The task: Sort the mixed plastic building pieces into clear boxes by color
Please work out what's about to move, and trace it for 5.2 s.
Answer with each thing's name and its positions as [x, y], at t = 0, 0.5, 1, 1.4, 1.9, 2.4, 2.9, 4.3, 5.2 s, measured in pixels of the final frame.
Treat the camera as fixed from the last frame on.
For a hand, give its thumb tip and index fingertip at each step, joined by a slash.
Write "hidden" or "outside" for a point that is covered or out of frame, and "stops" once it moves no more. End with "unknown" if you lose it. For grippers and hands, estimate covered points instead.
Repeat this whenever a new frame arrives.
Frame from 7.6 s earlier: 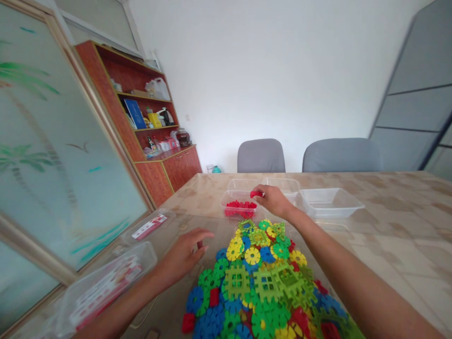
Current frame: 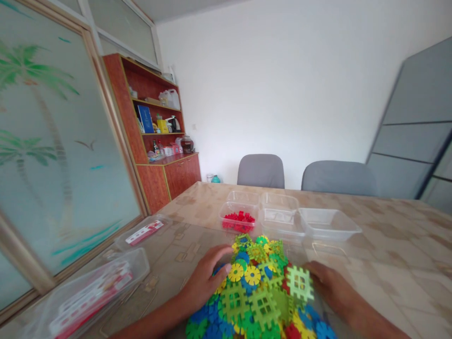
flat red building piece: hidden [253, 262] [253, 263] [245, 270] [257, 298] [253, 303] [255, 309] hidden hidden
small red building piece: hidden [289, 291] [289, 291] [289, 291] [289, 291] [298, 291] [310, 293] [292, 268] hidden
left hand: [230, 265]/[236, 253] [232, 272]/[240, 263] [250, 259]/[262, 263] [248, 272]/[251, 274] [260, 295]/[265, 301] [249, 268]/[255, 263] [260, 326]/[263, 304] [227, 210]/[236, 207] [240, 269]/[246, 252]
right hand: [305, 274]/[299, 283] [283, 263]/[287, 274] [291, 275]/[294, 293] [288, 288]/[291, 303] [295, 284]/[299, 306] [298, 300]/[295, 304] [311, 303]/[295, 315] [289, 264]/[295, 281] [294, 283]/[286, 269]

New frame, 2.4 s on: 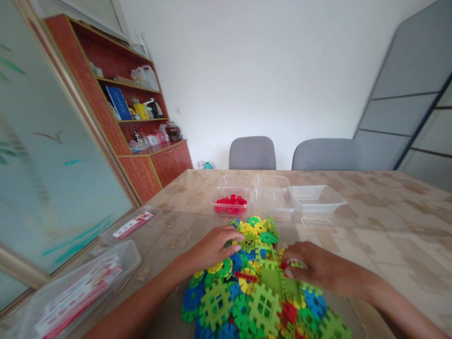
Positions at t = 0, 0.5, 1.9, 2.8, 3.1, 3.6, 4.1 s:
pile of mixed plastic building pieces: [256, 285] [256, 285] [256, 285] [247, 270] [250, 263] [256, 287] [254, 283]
small red building piece: [285, 266] [298, 269] [279, 246] hidden hidden hidden hidden
left hand: [241, 247]/[247, 242] [252, 297]/[255, 277] [217, 195]/[226, 191] [232, 249]/[237, 233] [226, 242]/[231, 232] [223, 287]/[230, 253] outside/[267, 323]
right hand: [287, 270]/[285, 273] [299, 271]/[284, 284] [278, 240]/[284, 254] [284, 255]/[277, 244] [280, 258]/[274, 255] [287, 275]/[272, 252] [296, 310]/[269, 275]

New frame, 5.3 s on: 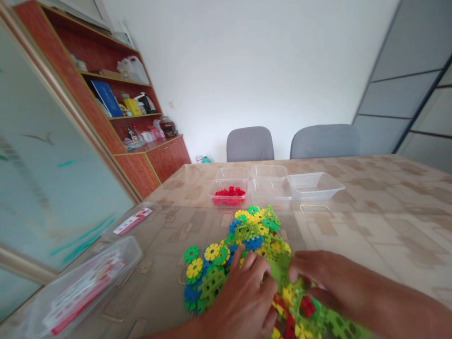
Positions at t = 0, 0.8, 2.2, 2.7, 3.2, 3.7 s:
pile of mixed plastic building pieces: [258, 273] [258, 273] [258, 273] [258, 273] [258, 273] [250, 279]
red square frame piece: [281, 307] [270, 273] [221, 186] hidden hidden hidden
small red building piece: [307, 306] [307, 272] [313, 232] [314, 226] [242, 189] hidden
left hand: [278, 313]/[272, 298] [259, 266]/[272, 258] [226, 171]/[225, 168] [208, 218]/[215, 215] [204, 236]/[211, 230] [227, 261]/[234, 243]
right hand: [308, 285]/[294, 287] [313, 280]/[298, 277] [317, 237]/[310, 237] [312, 227]/[312, 231] [251, 181]/[245, 174] [281, 301]/[272, 299]

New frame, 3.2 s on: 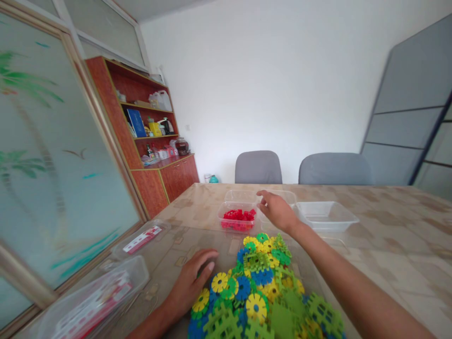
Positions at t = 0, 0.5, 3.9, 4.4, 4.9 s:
pile of mixed plastic building pieces: [260, 295] [261, 318] [266, 304] stops
red building piece: hidden outside [237, 204] hidden hidden
left hand: [213, 261]/[219, 255] [236, 293]/[243, 272] [248, 210]/[249, 207] [228, 261]/[233, 240] [222, 333]/[233, 292]
right hand: [261, 206]/[256, 199] outside unknown

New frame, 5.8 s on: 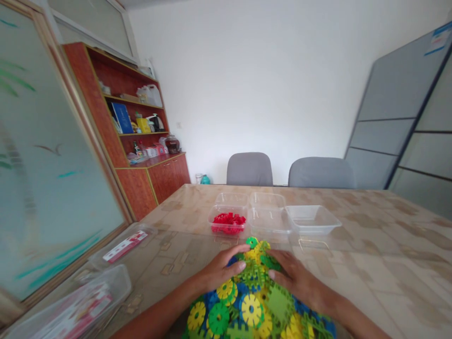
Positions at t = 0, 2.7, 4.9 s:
pile of mixed plastic building pieces: [254, 299] [248, 298] [243, 312]
left hand: [245, 266]/[250, 250] [264, 318]/[270, 318] unknown
right hand: [270, 274]/[265, 253] [266, 277]/[262, 275] [287, 309]/[278, 280]

